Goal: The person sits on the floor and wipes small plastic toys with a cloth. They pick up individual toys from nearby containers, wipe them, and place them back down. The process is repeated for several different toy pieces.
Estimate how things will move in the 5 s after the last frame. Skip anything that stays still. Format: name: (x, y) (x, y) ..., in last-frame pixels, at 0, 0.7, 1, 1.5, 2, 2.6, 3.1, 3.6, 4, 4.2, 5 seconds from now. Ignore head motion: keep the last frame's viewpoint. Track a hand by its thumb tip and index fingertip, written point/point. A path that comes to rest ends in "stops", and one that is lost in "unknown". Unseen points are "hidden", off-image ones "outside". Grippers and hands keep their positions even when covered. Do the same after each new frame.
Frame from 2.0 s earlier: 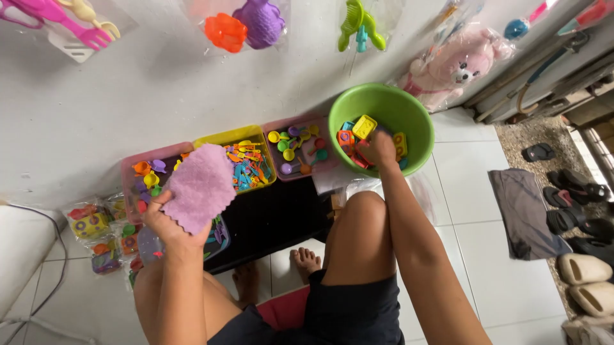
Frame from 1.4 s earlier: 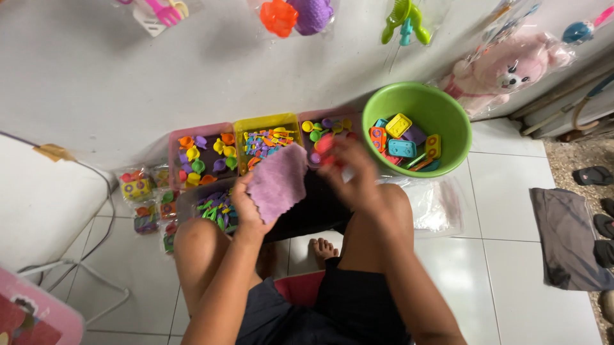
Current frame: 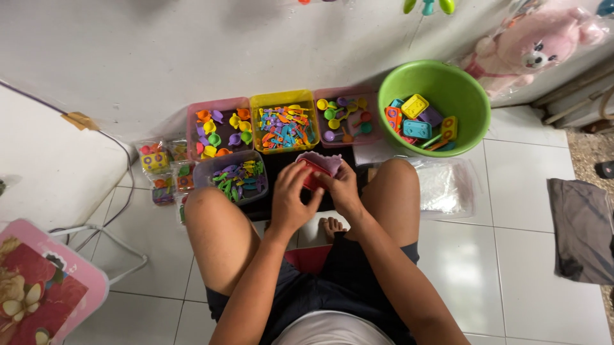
purple and white cloth: (322, 161) (310, 158) (308, 159) (302, 162) (295, 167) (292, 172) (298, 165) (301, 170) (296, 172) (300, 166) (304, 161)
red toy stove: (313, 175) (306, 175) (303, 174) (299, 176) (291, 172) (282, 168) (288, 170) (294, 166) (285, 166) (291, 170) (291, 187)
left hand: (323, 189)/(312, 169) (309, 173)/(307, 171) (303, 166)/(299, 159) (295, 166)/(295, 158) (287, 161)/(288, 156) (267, 162)/(277, 159) (280, 163)/(292, 151) (294, 165)/(297, 154) (275, 160)/(285, 151) (278, 161)/(294, 153) (287, 174)/(297, 174)
right hand: (314, 173)/(322, 164) (315, 168)/(306, 176) (313, 170)/(303, 173) (310, 174)/(301, 182) (301, 185)/(295, 179) (299, 184)/(294, 165) (306, 176)/(298, 164) (306, 179)/(296, 168) (303, 183)/(294, 174) (305, 176)/(299, 168) (297, 182)/(290, 166)

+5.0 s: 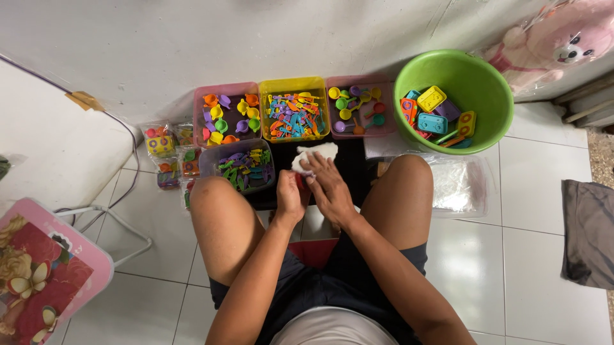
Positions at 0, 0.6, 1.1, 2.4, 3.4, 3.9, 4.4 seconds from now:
purple and white cloth: (315, 156) (301, 160) (312, 155) (311, 157) (317, 157) (310, 157) (307, 160)
red toy stove: (299, 181) (302, 180) (305, 179) (306, 177) (314, 178) (304, 170) hidden
left hand: (296, 168)/(307, 169) (273, 154)/(299, 158) (301, 165)/(307, 149) (308, 176)/(307, 148) (311, 171)/(308, 154) (315, 174)/(311, 145) (307, 173)/(304, 155)
right hand: (307, 177)/(300, 160) (299, 189)/(290, 170) (315, 170)/(312, 153) (317, 170)/(315, 151) (323, 168)/(321, 148) (317, 171)/(314, 150) (313, 172)/(308, 153)

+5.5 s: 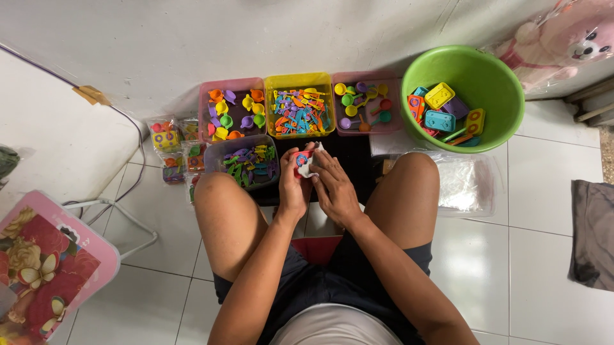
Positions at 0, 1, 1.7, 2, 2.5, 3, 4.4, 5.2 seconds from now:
purple and white cloth: (310, 164) (308, 162) (316, 156) (319, 160) (317, 159) (312, 160) (310, 158) (316, 175)
red toy stove: (302, 161) (296, 158) (304, 166) (304, 169) (303, 174) (303, 179) (306, 171) (304, 164)
left hand: (291, 156)/(295, 149) (280, 156)/(279, 154) (316, 160)/(320, 156) (320, 172)/(323, 165) (320, 169)/(321, 157) (316, 169)/(319, 156) (304, 159)/(303, 155) (293, 157)/(294, 153)
right hand: (312, 177)/(307, 166) (310, 178)/(306, 160) (324, 165)/(319, 146) (314, 175)/(304, 160) (312, 177)/(302, 161) (316, 172)/(310, 156) (317, 172)/(313, 153) (323, 162)/(313, 159)

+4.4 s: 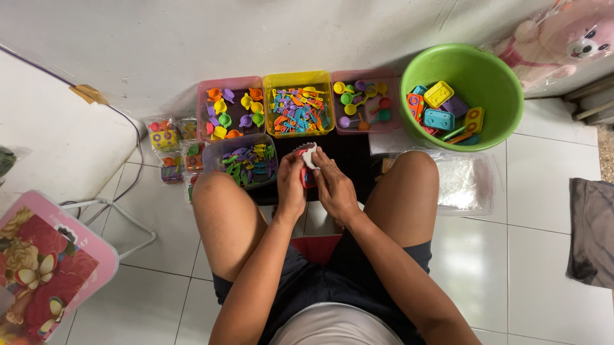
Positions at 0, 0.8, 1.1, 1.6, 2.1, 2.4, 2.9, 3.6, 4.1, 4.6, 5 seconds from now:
purple and white cloth: (309, 156) (315, 174) (317, 174) (328, 170) (311, 158) (315, 161) (314, 160) (330, 159) (323, 100) (308, 90) (317, 99)
red toy stove: (304, 170) (302, 162) (303, 161) (300, 163) (308, 178) (311, 178) (307, 172) (309, 156) (313, 94) (298, 85) (304, 87)
left hand: (302, 157)/(302, 153) (291, 156)/(293, 151) (299, 153)/(291, 145) (290, 149)/(304, 148) (304, 153)/(307, 183) (304, 156)/(307, 184) (299, 156)/(315, 173) (302, 147)/(312, 147) (317, 92)/(318, 84) (295, 83)/(306, 79) (301, 84)/(311, 81)
right hand: (316, 171)/(312, 152) (321, 160)/(311, 157) (327, 165)/(318, 171) (354, 153)/(347, 161) (320, 167)/(310, 156) (325, 165)/(314, 160) (323, 168)/(312, 163) (349, 150)/(337, 154) (335, 85)/(322, 84) (317, 98)/(308, 89) (329, 98)/(321, 96)

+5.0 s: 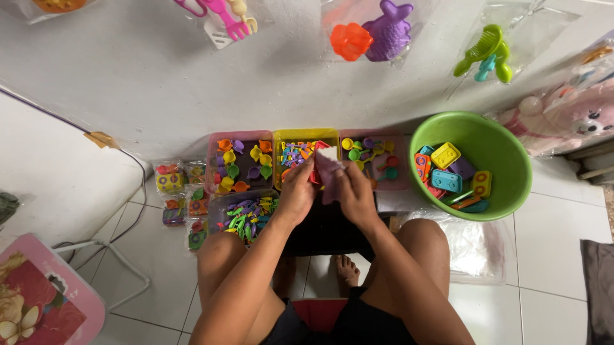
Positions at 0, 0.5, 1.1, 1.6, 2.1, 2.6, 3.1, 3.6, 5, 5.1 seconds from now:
purple and white cloth: (329, 172) (327, 185) (325, 183) (324, 169) (333, 182) (316, 179) (329, 185) (327, 173) (326, 169) (321, 171)
red toy stove: (317, 161) (320, 156) (323, 156) (317, 157) (312, 165) (317, 168) (311, 170) (318, 173) (316, 181) (311, 181)
left hand: (314, 158)/(323, 155) (314, 166)/(319, 153) (314, 164)/(319, 151) (311, 161)/(312, 149) (313, 158)/(310, 148) (313, 161)/(318, 174) (310, 156)/(316, 171) (318, 161)/(308, 191) (315, 165)/(323, 180) (313, 166)/(320, 182)
right hand: (341, 172)/(333, 168) (338, 173)/(328, 170) (335, 175)/(324, 173) (326, 186)/(316, 181) (360, 164)/(354, 165) (318, 183)/(311, 179) (347, 168)/(340, 170) (339, 172)/(331, 166) (332, 173)/(327, 171) (330, 178)/(324, 176)

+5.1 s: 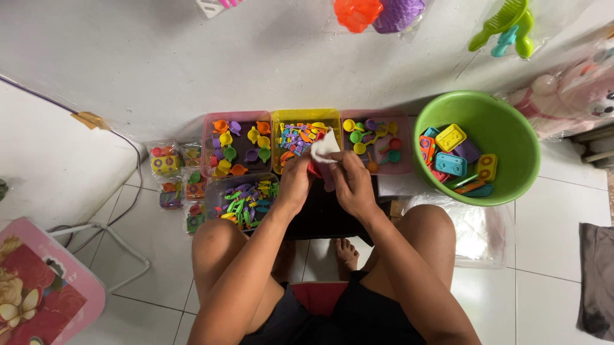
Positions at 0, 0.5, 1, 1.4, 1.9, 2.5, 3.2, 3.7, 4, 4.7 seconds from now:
purple and white cloth: (325, 154) (352, 154) (346, 160) (347, 155) (352, 159) (344, 156) (327, 175) (322, 182) (321, 189) (330, 193)
red toy stove: (315, 165) (324, 157) (332, 157) (338, 156) (326, 160) (326, 161) (317, 163) (316, 155) (311, 155) (320, 155)
left hand: (316, 149)/(324, 167) (318, 149)/(320, 135) (338, 165)/(336, 137) (332, 172)/(338, 140) (330, 164)/(324, 135) (321, 153)/(329, 141) (313, 153)/(322, 160) (317, 155)/(326, 144) (305, 149)/(316, 131) (314, 163)/(320, 138)
right hand: (335, 162)/(328, 159) (369, 146)/(363, 147) (360, 149)/(356, 151) (356, 152)/(353, 154) (371, 141)/(367, 145) (360, 149)/(354, 147) (332, 165)/(330, 164) (322, 179)/(320, 176) (335, 165)/(331, 168) (333, 168)/(328, 169)

